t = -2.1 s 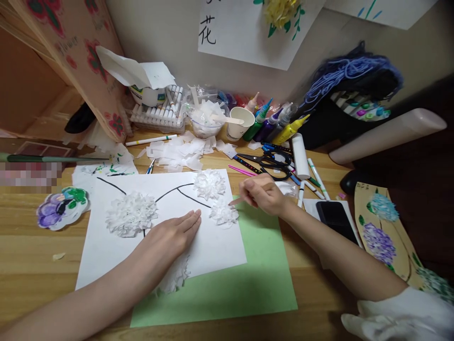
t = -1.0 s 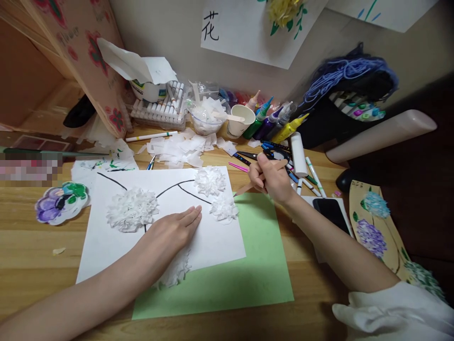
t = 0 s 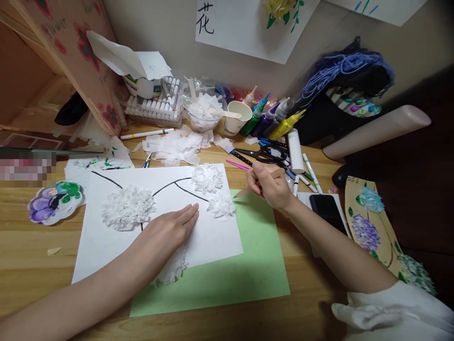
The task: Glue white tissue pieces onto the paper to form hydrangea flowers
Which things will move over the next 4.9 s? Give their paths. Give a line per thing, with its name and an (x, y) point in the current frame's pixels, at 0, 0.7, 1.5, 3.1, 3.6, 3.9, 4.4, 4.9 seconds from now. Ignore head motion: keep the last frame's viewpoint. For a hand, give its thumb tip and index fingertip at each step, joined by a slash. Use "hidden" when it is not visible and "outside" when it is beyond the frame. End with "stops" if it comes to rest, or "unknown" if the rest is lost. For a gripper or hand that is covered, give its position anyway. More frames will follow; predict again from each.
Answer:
wooden craft stick: (259, 184) (247, 192) (257, 195) (228, 162) (241, 228) (235, 231) (222, 228) (243, 230)
small white tissue piece: hidden hidden hidden hidden (210, 230) (205, 228) (196, 224) (206, 220)
left hand: (177, 227)/(201, 214) (177, 226)/(200, 214) (176, 227)/(202, 214) (183, 226)/(178, 235) (209, 226)/(209, 223) (204, 230)/(208, 218) (193, 219)/(195, 223) (205, 216)/(206, 218)
right hand: (254, 163)/(261, 196) (243, 173)/(251, 202) (257, 179)/(256, 206) (204, 172)/(211, 176) (218, 235)/(227, 239) (214, 238)/(220, 243) (211, 231)/(208, 235) (234, 240)/(223, 224)

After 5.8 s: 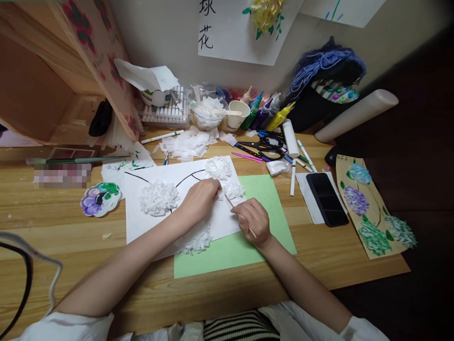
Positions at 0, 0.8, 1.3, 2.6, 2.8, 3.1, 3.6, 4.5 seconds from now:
wooden craft stick: (240, 215) (241, 204) (239, 191) (238, 194) (237, 194) (238, 188) (273, 192) (279, 199)
left hand: (213, 194)/(219, 194) (213, 194)/(220, 194) (213, 194)/(220, 194) (212, 194)/(220, 194) (212, 194)/(220, 194) (211, 194)/(220, 194) (208, 183)/(212, 183) (224, 187)/(219, 194)
right hand: (240, 216)/(229, 215) (241, 194)/(235, 206) (236, 177)/(231, 194) (233, 180)/(233, 199) (231, 180)/(230, 198) (235, 173)/(231, 194) (293, 174)/(271, 192) (295, 182)/(271, 200)

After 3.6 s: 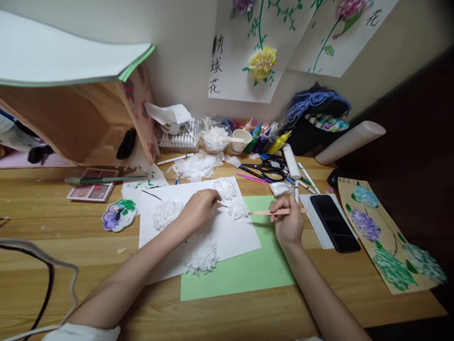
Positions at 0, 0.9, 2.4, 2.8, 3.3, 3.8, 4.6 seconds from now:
wooden craft stick: (277, 212) (283, 220) (248, 211) (250, 218) (243, 205) (261, 215) (273, 215)
left hand: (216, 202)/(219, 202) (231, 206)/(226, 213) (218, 216)/(220, 217) stops
right hand: (295, 196)/(275, 212) (297, 203)/(275, 220) (242, 200)/(240, 215) (247, 206)/(245, 222) (233, 196)/(233, 211) (265, 199)/(252, 218) (230, 207)/(230, 216)

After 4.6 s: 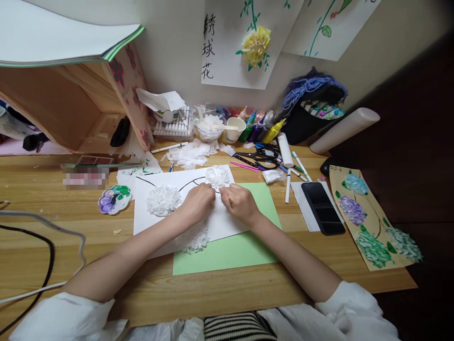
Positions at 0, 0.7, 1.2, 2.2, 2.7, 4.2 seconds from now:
wooden craft stick: (261, 198) (270, 198) (276, 200) (264, 210) (253, 205) (252, 205)
small white tissue piece: hidden hidden (202, 150) (241, 202) (237, 199) hidden
left hand: (210, 202)/(211, 204) (199, 155)/(198, 149) (198, 150)/(197, 153) (235, 196)/(234, 197) (210, 194)/(212, 196) (208, 199)/(209, 202)
right hand: (220, 190)/(221, 201) (284, 184)/(262, 198) (291, 186)/(268, 201) (269, 200)/(255, 212) (258, 199)/(248, 209) (254, 200)/(246, 210)

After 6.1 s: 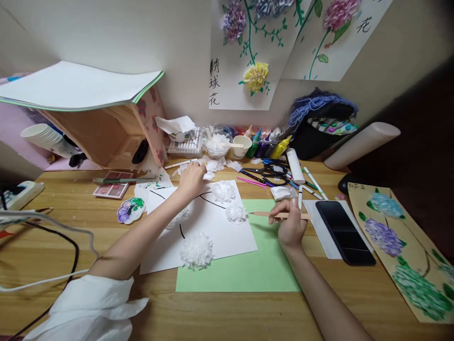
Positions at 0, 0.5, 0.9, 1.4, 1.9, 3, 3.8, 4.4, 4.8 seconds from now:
wooden craft stick: (279, 215) (283, 217) (283, 217) (285, 216) (280, 229) (259, 221) (253, 232) (247, 218) (260, 215)
small white tissue piece: hidden hidden (208, 173) (239, 208) (244, 222) hidden hidden hidden hidden
left hand: (207, 180)/(205, 174) (208, 164)/(207, 165) (209, 169)/(209, 171) (242, 199)/(239, 203) (241, 221)/(240, 223) (210, 208)/(209, 209) stops
right hand: (294, 200)/(273, 215) (301, 202)/(278, 216) (300, 202)/(278, 216) (306, 202)/(283, 216) (294, 215)/(271, 229) (260, 209)/(251, 221) (252, 227)/(243, 234) (243, 208)/(241, 220) (260, 203)/(254, 220)

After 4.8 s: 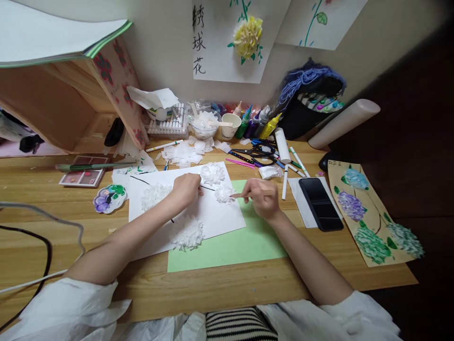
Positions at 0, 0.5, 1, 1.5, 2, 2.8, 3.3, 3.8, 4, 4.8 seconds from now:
wooden craft stick: (249, 194) (274, 194) (273, 197) (273, 197) (273, 196) (271, 196) (271, 196) (271, 196) (271, 195) (269, 184)
small white tissue piece: hidden hidden hidden hidden hidden hidden hidden hidden (199, 156) (224, 183)
left hand: (198, 193)/(198, 195) (193, 161)/(192, 158) (184, 151)/(186, 152) (187, 143)/(186, 146) (199, 161)/(197, 154) (199, 160)/(198, 160) (197, 157)/(198, 160) (199, 159)/(199, 161) (197, 156)/(198, 159) (225, 175)/(222, 176)
right hand: (250, 182)/(243, 200) (292, 180)/(269, 195) (290, 183)/(268, 197) (291, 182)/(268, 197) (288, 182)/(266, 196) (286, 182)/(265, 196) (286, 180)/(265, 196) (286, 181)/(265, 196) (285, 181)/(265, 196) (265, 182)/(259, 181)

